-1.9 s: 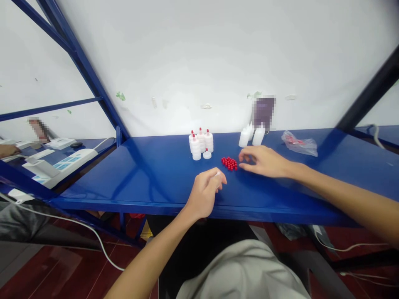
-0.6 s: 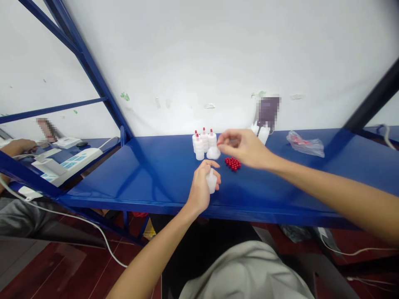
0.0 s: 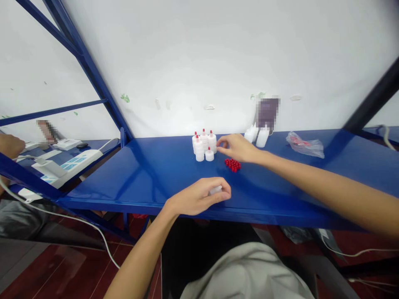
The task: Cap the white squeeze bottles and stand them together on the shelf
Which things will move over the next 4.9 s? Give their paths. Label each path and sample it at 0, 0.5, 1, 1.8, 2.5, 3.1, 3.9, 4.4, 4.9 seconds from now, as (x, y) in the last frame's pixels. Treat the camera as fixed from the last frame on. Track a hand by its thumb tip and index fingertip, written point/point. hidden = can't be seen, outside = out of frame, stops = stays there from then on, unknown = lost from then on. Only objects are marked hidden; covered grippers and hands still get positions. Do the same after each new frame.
white nozzle lid stack: (216, 190) (198, 178) (201, 177) (206, 176) hidden hidden (205, 177) (209, 175) (213, 173)
white nozzle lid: hidden hidden (214, 172) (210, 142) (209, 153) stops
white nozzle lid: hidden hidden hidden hidden hidden (209, 174) (209, 138) (209, 149) (209, 149)
small red cap: hidden hidden (224, 171) (212, 137) (208, 145) (208, 145) (208, 145) hidden hidden
small red cap: hidden hidden hidden hidden hidden (213, 169) (210, 152) (208, 142) (208, 142)
left hand: (231, 193)/(229, 198) (215, 183)/(214, 181) (217, 172)/(219, 174) (204, 164)/(210, 174) (208, 167)/(217, 179) (209, 167)/(212, 187) (203, 165)/(209, 166) (208, 173)/(220, 174) (220, 171)/(226, 168)
right hand: (218, 149)/(217, 149) (242, 172)/(238, 172) (226, 175)/(225, 175) (214, 140)/(214, 141) (237, 170)/(233, 169) (215, 170)/(216, 170) (210, 135)/(210, 136) (220, 144)/(220, 145) (228, 163)/(229, 166)

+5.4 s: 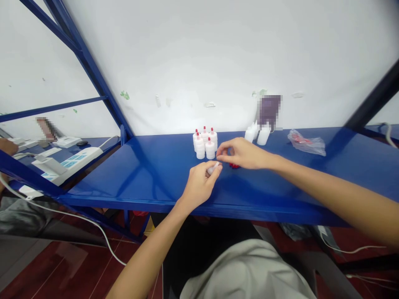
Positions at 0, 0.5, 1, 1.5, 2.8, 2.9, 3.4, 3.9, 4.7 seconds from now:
white nozzle lid stack: (212, 169) (213, 167) (214, 161) (219, 137) (211, 142) stops
white nozzle lid stack: (262, 137) (262, 137) (262, 137) (262, 137) (262, 137) (267, 134) (257, 162) (222, 178) (227, 175)
small red cap: hidden (219, 173) (218, 170) hidden (210, 134) stops
left hand: (223, 167)/(223, 170) (219, 175)/(221, 160) (214, 169)/(205, 146) (213, 166)/(217, 158) (220, 169)/(224, 173) (220, 169)/(225, 173) (228, 172)/(229, 159) (226, 175)/(230, 175) (222, 166)/(226, 182)
right hand: (219, 160)/(219, 162) (221, 174)/(217, 173) (218, 172)/(214, 163) (216, 144)/(216, 141) (266, 125)/(267, 123) (263, 127)/(265, 125) (248, 157)/(246, 156) (247, 165)/(242, 161) (243, 168)/(243, 165)

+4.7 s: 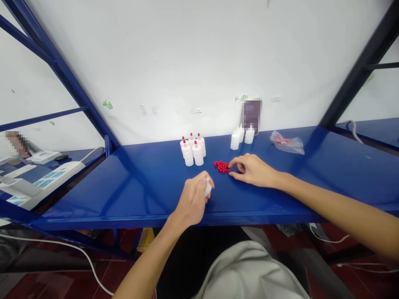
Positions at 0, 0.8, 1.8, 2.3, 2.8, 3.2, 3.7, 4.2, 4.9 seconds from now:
white nozzle lid stack: (208, 188) hidden (204, 197) (203, 195) (203, 193) (199, 194) (194, 195) (196, 195) (199, 195)
white nozzle lid: hidden (210, 188) (189, 170) stops
white nozzle lid: hidden hidden hidden hidden hidden hidden (185, 157) (187, 168) (187, 168)
small red cap: hidden hidden hidden hidden (219, 172) (204, 163) (186, 151) (186, 162) (186, 162)
left hand: (206, 176)/(212, 191) (213, 183)/(211, 204) (221, 187)/(212, 202) (216, 182)/(212, 201) (207, 174)/(209, 196) (210, 181)/(206, 201) (199, 177)/(204, 194) (204, 178)/(207, 196) (203, 175)/(208, 194)
right hand: (230, 174)/(229, 171) (214, 191)/(212, 192) (191, 167)/(192, 163) (227, 170)/(242, 175) (221, 175)/(222, 176) (210, 191)/(209, 189) (191, 154)/(188, 154) (209, 164)/(214, 168) (214, 177)/(215, 177)

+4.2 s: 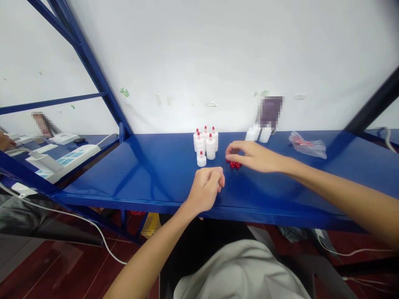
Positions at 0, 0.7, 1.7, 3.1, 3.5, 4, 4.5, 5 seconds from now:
white nozzle lid stack: (216, 183) (218, 184) hidden hidden (204, 174) hidden hidden hidden
white nozzle lid: hidden hidden (205, 143) (201, 155) stops
white nozzle lid: hidden hidden hidden hidden hidden (204, 167) (201, 142) (201, 151)
small red cap: hidden (227, 169) (208, 137) (201, 149) (201, 149) (201, 149) (201, 149) hidden
small red cap: hidden hidden hidden hidden (211, 161) (205, 145) (201, 133) (200, 145)
left hand: (220, 169)/(222, 188) (220, 166)/(222, 186) (215, 169)/(218, 180) (200, 156)/(203, 164) (204, 157)/(211, 177) (212, 167)/(207, 185) (203, 161)/(210, 172) (211, 166)/(215, 180)
right hand: (226, 157)/(229, 161) (230, 170)/(230, 170) (210, 142)/(208, 141) (227, 154)/(228, 159) (212, 161)/(213, 167) (209, 174)/(202, 174) (204, 139)/(202, 139) (231, 154)/(230, 156)

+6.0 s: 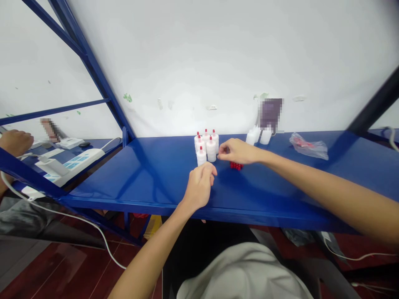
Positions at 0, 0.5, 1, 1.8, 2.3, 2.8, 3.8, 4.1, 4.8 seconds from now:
white nozzle lid stack: hidden (203, 177) (202, 159) (202, 150) stops
white nozzle lid stack: (266, 136) (266, 136) (266, 136) (266, 136) (266, 136) (266, 136) (240, 173) (240, 174) (230, 179)
small red cap: hidden hidden (204, 152) (202, 142) stops
left hand: (209, 165)/(216, 177) (204, 165)/(202, 165) (194, 161)/(190, 155) (221, 174)/(219, 186) (222, 175)/(220, 185) (224, 174)/(220, 185) (227, 179)/(230, 183) (223, 176)/(222, 181) (244, 182)/(238, 184)
right hand: (220, 158)/(223, 161) (202, 167)/(201, 172) (204, 154)/(203, 155) (236, 157)/(241, 158) (244, 171)/(243, 171) unknown

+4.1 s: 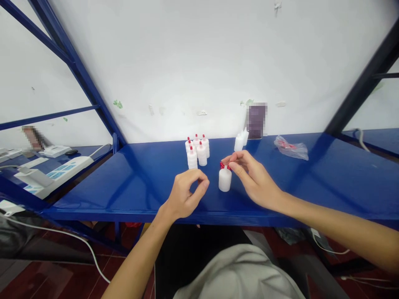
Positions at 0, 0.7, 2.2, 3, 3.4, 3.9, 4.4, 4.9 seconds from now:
white nozzle lid stack: (225, 179) (217, 183) (202, 177) (194, 184) (190, 182) (190, 182) (193, 176) (195, 187)
white nozzle lid: hidden hidden hidden hidden hidden hidden (191, 171) (195, 186)
small red cap: (229, 167) hidden (196, 169) (195, 169) (183, 163) (178, 163) (191, 164) (199, 182)
left hand: (208, 181)/(208, 186) (229, 186)/(224, 188) (210, 180)/(211, 175) (191, 167)/(198, 181) (187, 168)/(194, 173) (185, 167)/(193, 173) (190, 166)/(198, 176) (207, 179)/(198, 196)
right hand: (230, 164)/(230, 165) (221, 177)/(218, 181) (203, 169)/(199, 171) (197, 191)/(187, 161) (199, 194)/(188, 179) (200, 186)/(201, 188) (203, 183)/(220, 187) (204, 189)/(203, 188)

